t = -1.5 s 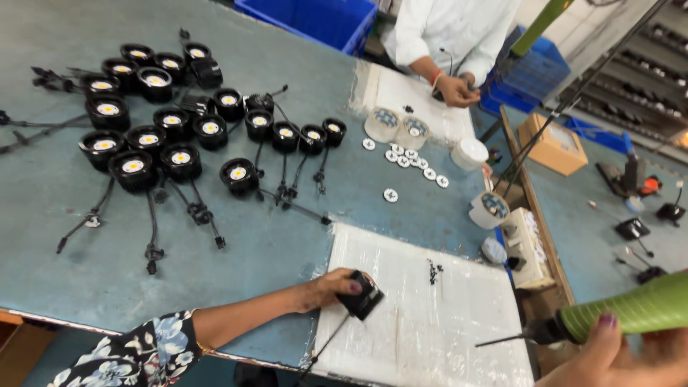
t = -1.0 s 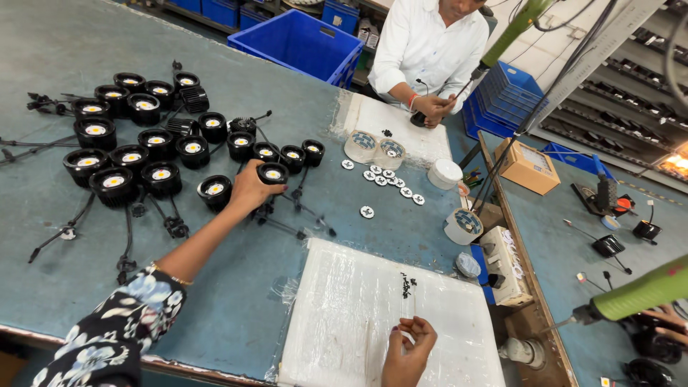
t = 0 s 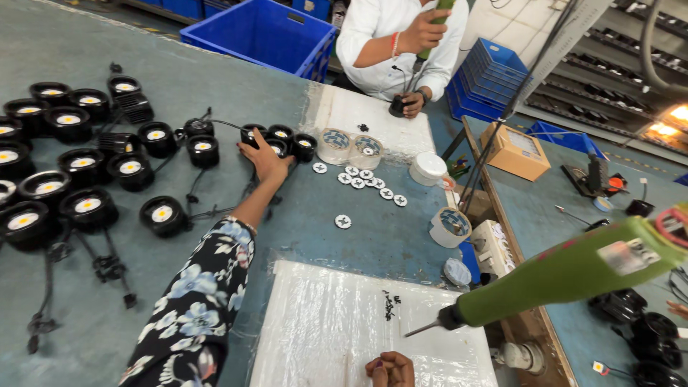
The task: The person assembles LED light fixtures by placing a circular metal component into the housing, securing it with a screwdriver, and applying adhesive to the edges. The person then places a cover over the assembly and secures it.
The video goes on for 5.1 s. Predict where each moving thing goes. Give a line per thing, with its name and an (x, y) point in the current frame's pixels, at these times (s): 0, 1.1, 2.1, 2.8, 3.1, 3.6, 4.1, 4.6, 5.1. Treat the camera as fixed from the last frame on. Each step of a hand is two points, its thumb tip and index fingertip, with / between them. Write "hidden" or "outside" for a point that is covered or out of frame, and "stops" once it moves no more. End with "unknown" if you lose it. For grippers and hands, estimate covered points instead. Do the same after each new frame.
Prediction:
black LED spotlight with cable: (202, 151) (247, 140) hidden hidden hidden hidden (251, 138) hidden hidden
left hand: (300, 153)/(249, 117) (249, 153)/(235, 124) (278, 253)/(276, 272) (278, 253)/(278, 273) (278, 255)/(279, 274) (283, 257)/(281, 278) (287, 262)/(285, 281) (301, 257)/(297, 277) (309, 252)/(303, 270)
right hand: (381, 358)/(386, 352) (369, 355)/(369, 350) outside outside outside outside/(392, 384) (392, 386)/(401, 381) (338, 383)/(351, 365) (315, 382)/(329, 356)

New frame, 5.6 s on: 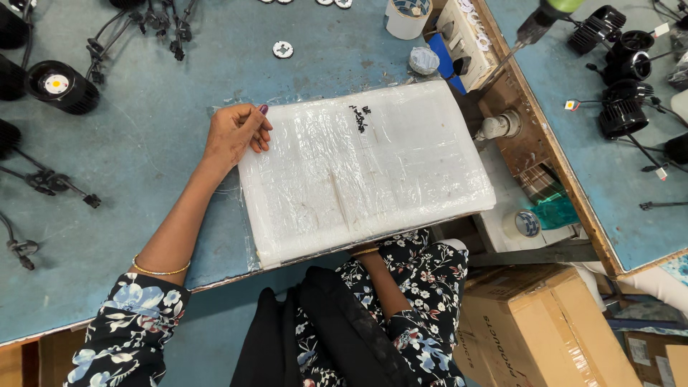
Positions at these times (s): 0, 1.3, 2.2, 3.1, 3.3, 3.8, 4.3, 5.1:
left hand: (269, 101)/(273, 123) (271, 107)/(274, 117) (272, 118)/(266, 117) stops

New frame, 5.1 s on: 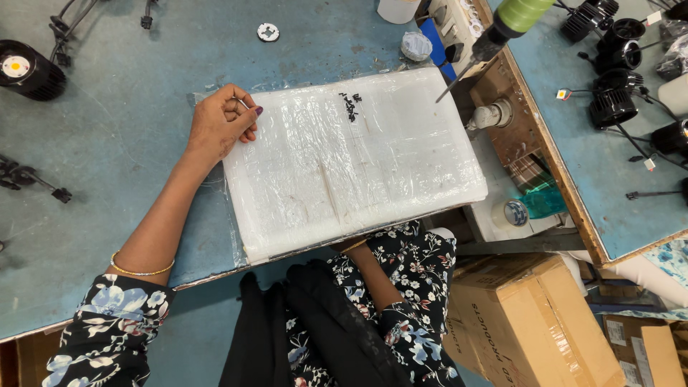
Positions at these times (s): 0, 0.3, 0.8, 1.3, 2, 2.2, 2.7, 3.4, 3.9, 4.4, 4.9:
black finned housing with wired LED chip: (613, 108) (613, 108) (613, 108) (613, 108) (613, 108) (613, 108) (593, 112) (610, 195) (306, 164) (286, 146) (270, 142)
left hand: (258, 111)/(252, 109) (259, 109)/(253, 108) (260, 110)/(254, 108) (259, 111)/(254, 109) (250, 119)/(241, 120) (239, 127)/(233, 129) (234, 131)/(230, 134) (277, 134)/(278, 135) (327, 194)/(342, 164) (310, 161)/(315, 140) (282, 141)/(295, 141)
right hand: (311, 227)/(314, 201) (311, 226)/(315, 201) (310, 226)/(312, 205) (310, 227)/(315, 197) (334, 219)/(339, 200) (361, 249)/(362, 248) (559, 119)/(612, 110) (661, 166)/(603, 164) (353, 176)/(348, 134) (328, 192)/(320, 193) (305, 187)/(290, 186)

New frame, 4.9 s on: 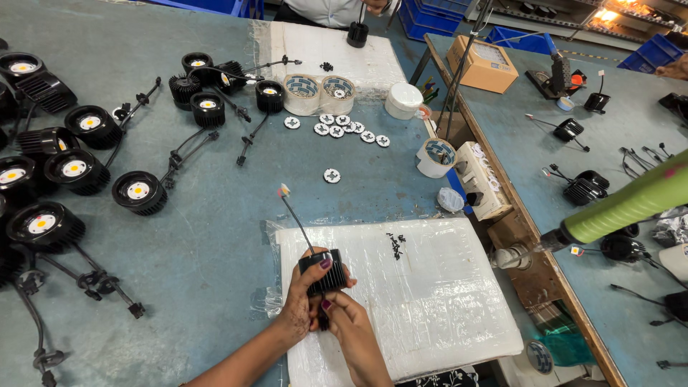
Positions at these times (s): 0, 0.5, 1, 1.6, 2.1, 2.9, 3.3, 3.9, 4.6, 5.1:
black finned housing with wired LED chip: (324, 272) (316, 263) (330, 271) (324, 279) (341, 297) (352, 319) (372, 327) (373, 321) (368, 326) (361, 318)
left hand: (325, 263)/(332, 260) (314, 248)/(331, 260) (332, 262)/(337, 255) (319, 259)/(346, 275) (334, 284)/(355, 292) (354, 309)/(367, 301) (387, 367)/(371, 308) (369, 333)/(366, 317) (358, 343)/(360, 337) (355, 338)/(353, 331)
right hand: (332, 304)/(318, 301) (329, 302)/(317, 319) (333, 332)/(319, 319) (328, 331)/(320, 339) (342, 333)/(326, 340) (359, 356)/(342, 362) (397, 339)/(393, 330) (390, 332)/(385, 316) (376, 350)/(374, 328) (366, 350)/(362, 291)

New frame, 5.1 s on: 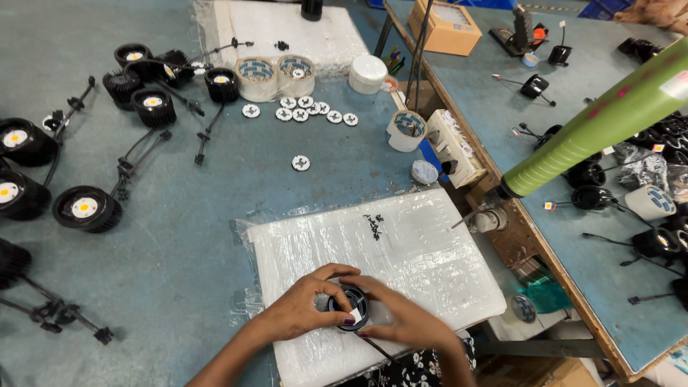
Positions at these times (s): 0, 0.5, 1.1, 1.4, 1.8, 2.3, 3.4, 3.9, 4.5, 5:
thin paste applicator stick: hidden (430, 173) (431, 169) (434, 170) (431, 178) (424, 179) (373, 327) (368, 328) stops
left hand: (347, 323)/(345, 316) (349, 314)/(346, 311) (350, 310)/(346, 309) (352, 308)/(347, 308) (351, 308)/(347, 308) (349, 310)/(346, 307) (348, 325)/(338, 323) (350, 324)/(337, 323) stops
right hand: (360, 333)/(349, 276) (433, 175)/(432, 170) (439, 168)/(434, 173) (442, 168)/(438, 170) (440, 177)/(434, 182) (432, 178)/(426, 181) (389, 343)/(385, 331) (377, 346)/(377, 334) stops

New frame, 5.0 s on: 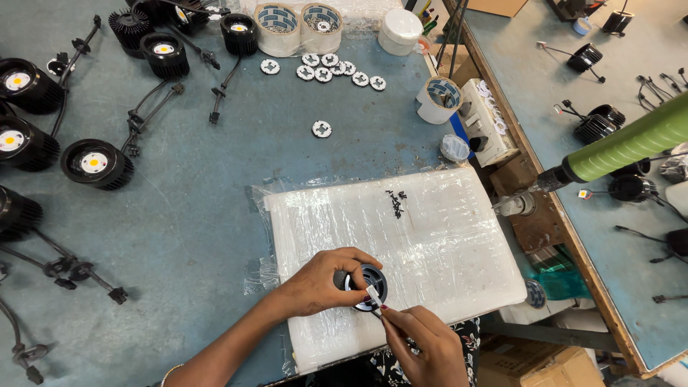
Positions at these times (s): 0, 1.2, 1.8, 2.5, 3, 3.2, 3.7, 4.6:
thin paste applicator stick: (377, 302) (385, 297) (382, 305) (385, 302) (384, 299) (383, 301) (395, 307) (388, 298)
right hand: (389, 325)/(386, 310) (398, 319)/(396, 305) (392, 331)/(391, 317) (397, 320)/(396, 306) (394, 317)/(393, 304) (391, 322)/(391, 313) (403, 319)/(403, 315) (399, 316)/(398, 304)

